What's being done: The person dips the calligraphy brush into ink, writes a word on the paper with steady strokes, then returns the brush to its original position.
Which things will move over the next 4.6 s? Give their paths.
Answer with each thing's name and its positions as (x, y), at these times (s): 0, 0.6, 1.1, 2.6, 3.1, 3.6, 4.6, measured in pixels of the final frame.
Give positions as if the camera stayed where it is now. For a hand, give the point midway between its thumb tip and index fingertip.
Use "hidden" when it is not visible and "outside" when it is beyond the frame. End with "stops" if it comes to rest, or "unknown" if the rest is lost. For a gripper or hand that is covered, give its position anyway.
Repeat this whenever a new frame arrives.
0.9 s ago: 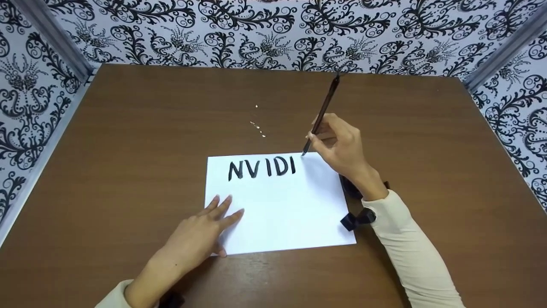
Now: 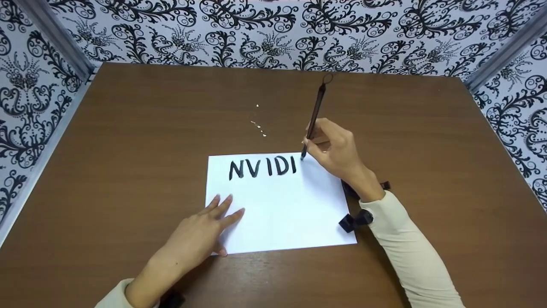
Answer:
dark calligraphy brush: (314, 120) (309, 125) (305, 127) (319, 119) (318, 118) (318, 119) (326, 113)
right hand: (307, 138) (305, 141) (303, 145) (313, 134) (314, 136) (313, 136) (318, 133)

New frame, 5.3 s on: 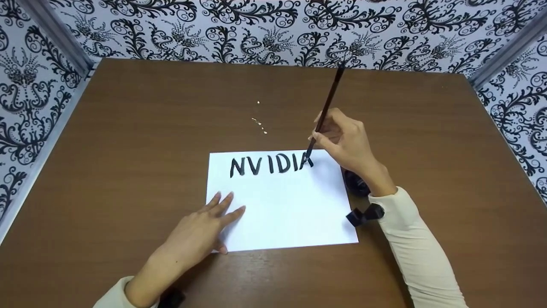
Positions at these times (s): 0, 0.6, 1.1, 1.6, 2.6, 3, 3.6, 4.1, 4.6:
dark calligraphy brush: (325, 113) (325, 112) (325, 112) (326, 111) (353, 95) (409, 91) (392, 150) (380, 159) (377, 165)
right hand: (316, 131) (317, 130) (319, 130) (320, 129) (343, 117) (400, 111) (393, 147) (381, 156) (378, 161)

